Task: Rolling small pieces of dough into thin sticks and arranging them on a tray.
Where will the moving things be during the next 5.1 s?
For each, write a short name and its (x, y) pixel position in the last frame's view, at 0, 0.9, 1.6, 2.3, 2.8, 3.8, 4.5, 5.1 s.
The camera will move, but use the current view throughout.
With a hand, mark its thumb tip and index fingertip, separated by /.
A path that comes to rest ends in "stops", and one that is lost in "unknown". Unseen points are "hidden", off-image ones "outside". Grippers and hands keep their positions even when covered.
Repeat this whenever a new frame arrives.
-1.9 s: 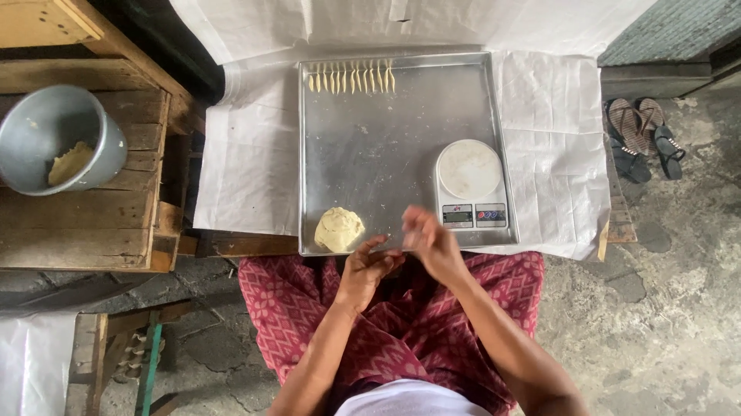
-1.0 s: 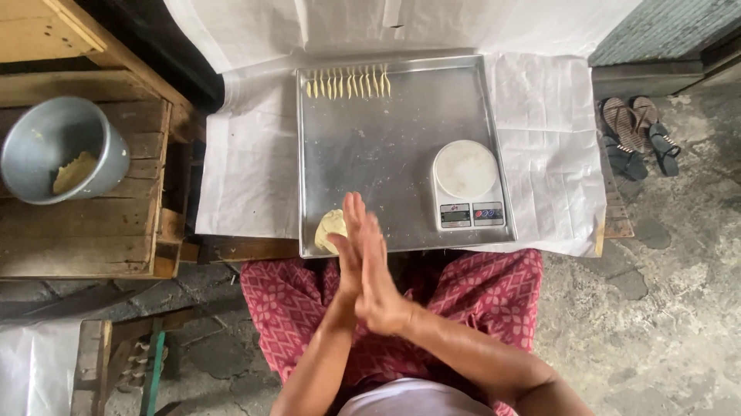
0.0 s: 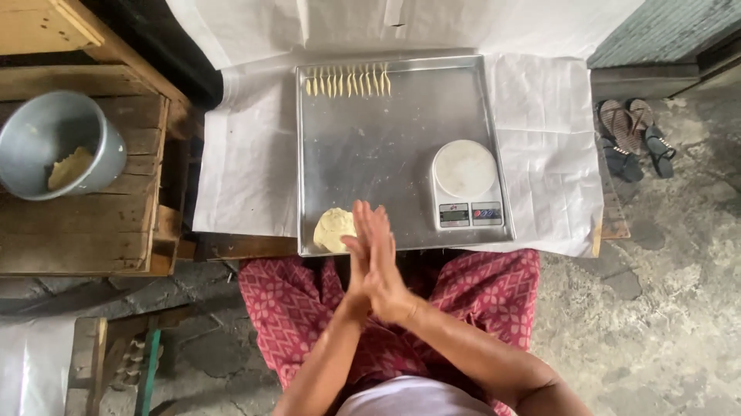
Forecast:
left hand: (356, 240)/(364, 209) (322, 241)/(359, 196) (322, 235)/(367, 198) (301, 235)/(349, 184) (315, 230)/(365, 190) (335, 216)/(391, 195) (323, 209)/(375, 185) (326, 212)/(377, 188)
right hand: (410, 199)/(398, 185) (416, 261)/(410, 188) (431, 235)/(419, 169) (366, 244)/(358, 235) (374, 255)/(368, 191) (440, 202)/(409, 152) (355, 308)/(360, 238) (352, 300)/(358, 233)

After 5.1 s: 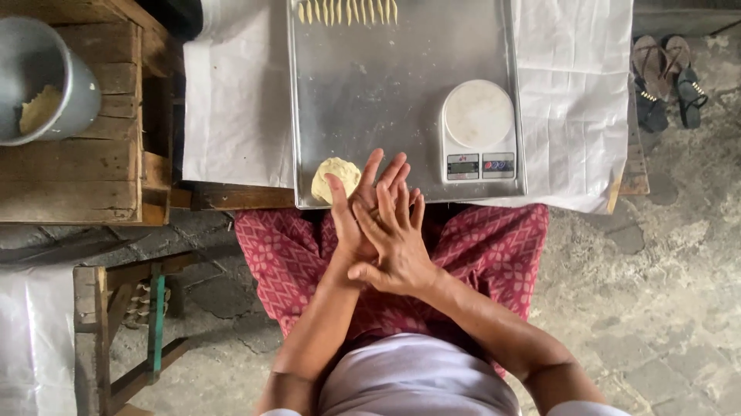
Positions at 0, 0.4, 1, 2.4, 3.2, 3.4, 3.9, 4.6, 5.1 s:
small dough piece: hidden (365, 211) (388, 194) (388, 208) (420, 94) (419, 38) (400, 14) (398, 11) (403, 16)
left hand: (322, 177)/(379, 151) (314, 175)/(377, 149) (380, 194)/(387, 178) (383, 195)/(395, 184) (359, 184)/(340, 164) (358, 186)/(338, 169) stops
right hand: (349, 275)/(357, 202) (382, 219)/(379, 203) (400, 200)/(401, 193) (386, 215)/(386, 211) (420, 100)/(418, 106) (415, 47)/(417, 54) (400, 20)/(402, 26) (399, 18)/(400, 25) (380, 93)/(377, 95)

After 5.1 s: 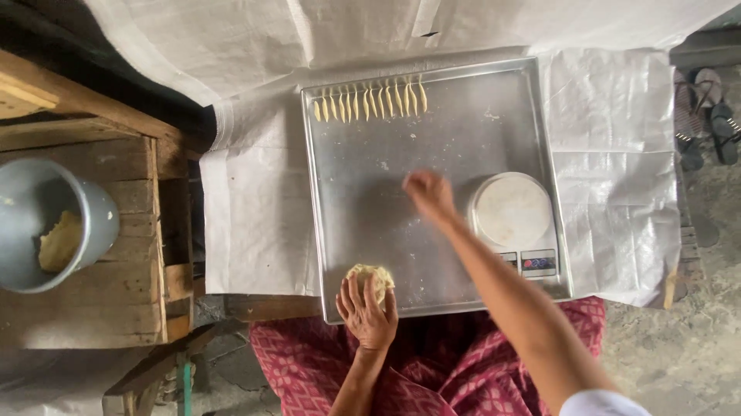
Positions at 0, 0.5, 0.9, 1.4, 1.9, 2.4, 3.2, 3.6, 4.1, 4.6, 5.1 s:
right hand: (408, 186)/(405, 187) (385, 292)/(379, 280) (379, 293)/(376, 288) (378, 295)/(368, 286) (377, 285)/(372, 278) (379, 285)/(374, 279) (381, 288)/(377, 284) (382, 292)/(379, 284) (378, 286)/(380, 279) (413, 289)/(410, 282) (512, 222)/(507, 226)

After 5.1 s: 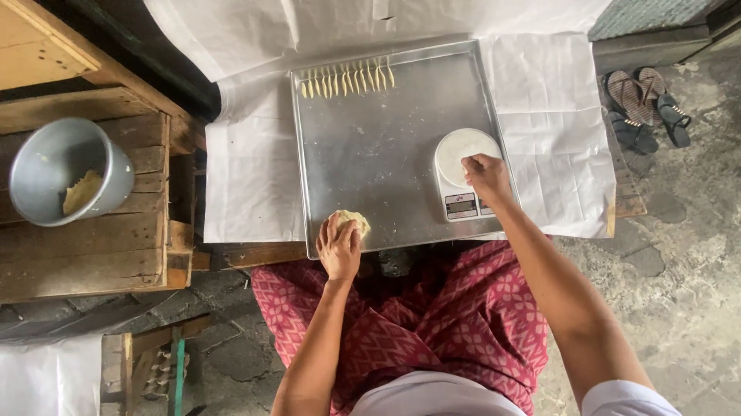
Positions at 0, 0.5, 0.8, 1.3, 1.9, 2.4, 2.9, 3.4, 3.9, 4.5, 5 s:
left hand: (357, 228)/(357, 223) (359, 230)/(357, 220) (363, 230)/(354, 217) (369, 248)/(349, 228) (374, 245)/(362, 228) (387, 240)/(394, 241) (389, 246)/(389, 248) (389, 249)/(389, 251) (390, 251)/(387, 251) (392, 251)/(387, 238) (389, 251)/(386, 241)
right hand: (465, 161)/(463, 168) (489, 156)/(488, 151) (493, 164)/(493, 160) (471, 172)/(474, 166) (455, 180)/(450, 172) (401, 249)/(392, 238) (397, 255)/(392, 245) (396, 251)/(388, 243) (393, 257)/(396, 254) (400, 254)/(394, 250) (395, 257)/(393, 251)

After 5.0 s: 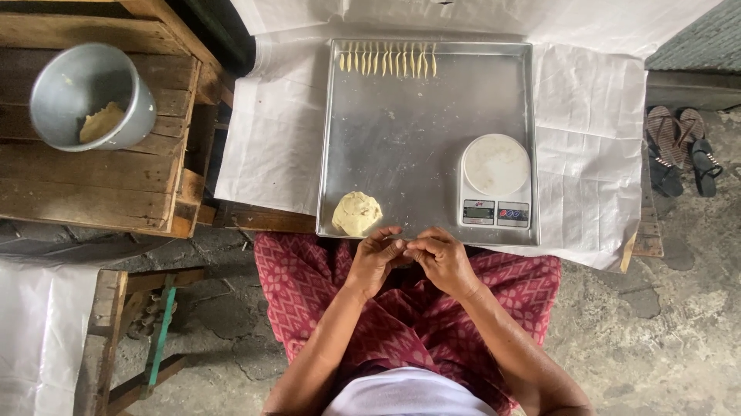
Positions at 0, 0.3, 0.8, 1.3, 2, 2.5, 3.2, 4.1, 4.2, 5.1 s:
left hand: (402, 242)/(399, 231) (407, 246)/(405, 233) (402, 242)/(399, 230) (403, 244)/(403, 232) (406, 247)/(403, 235) (405, 243)/(406, 237) (421, 259)/(401, 203) (363, 232)/(371, 183) (368, 241)/(376, 188) (384, 251)/(393, 193)
right hand: (407, 250)/(407, 244) (404, 258)/(407, 253) (405, 255)/(403, 242) (407, 251)/(407, 245) (400, 262)/(410, 254) (413, 247)/(414, 251) (436, 213)/(430, 180) (384, 280)/(414, 207) (379, 259)/(432, 192) (433, 286)/(439, 195)

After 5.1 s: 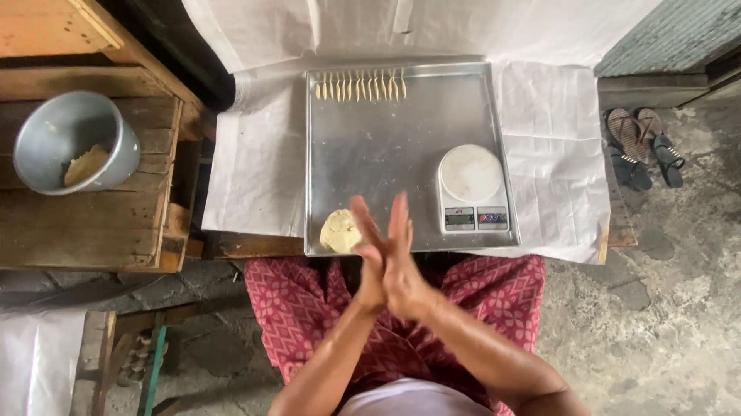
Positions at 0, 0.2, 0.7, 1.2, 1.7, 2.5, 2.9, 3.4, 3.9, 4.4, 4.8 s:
left hand: (362, 254)/(367, 199) (348, 247)/(352, 197) (323, 227)/(369, 177) (346, 237)/(360, 194) (317, 224)/(366, 180) (313, 215)/(361, 179) (305, 218)/(359, 178) (329, 227)/(364, 190) (322, 215)/(377, 183) (332, 212)/(368, 188) (327, 213)/(382, 186)
right hand: (410, 282)/(409, 197) (422, 283)/(409, 199) (446, 260)/(422, 172) (384, 269)/(385, 192) (365, 266)/(363, 224) (345, 299)/(354, 227) (374, 295)/(382, 212) (377, 259)/(382, 182) (402, 236)/(405, 173) (348, 286)/(358, 229) (371, 292)/(376, 224)

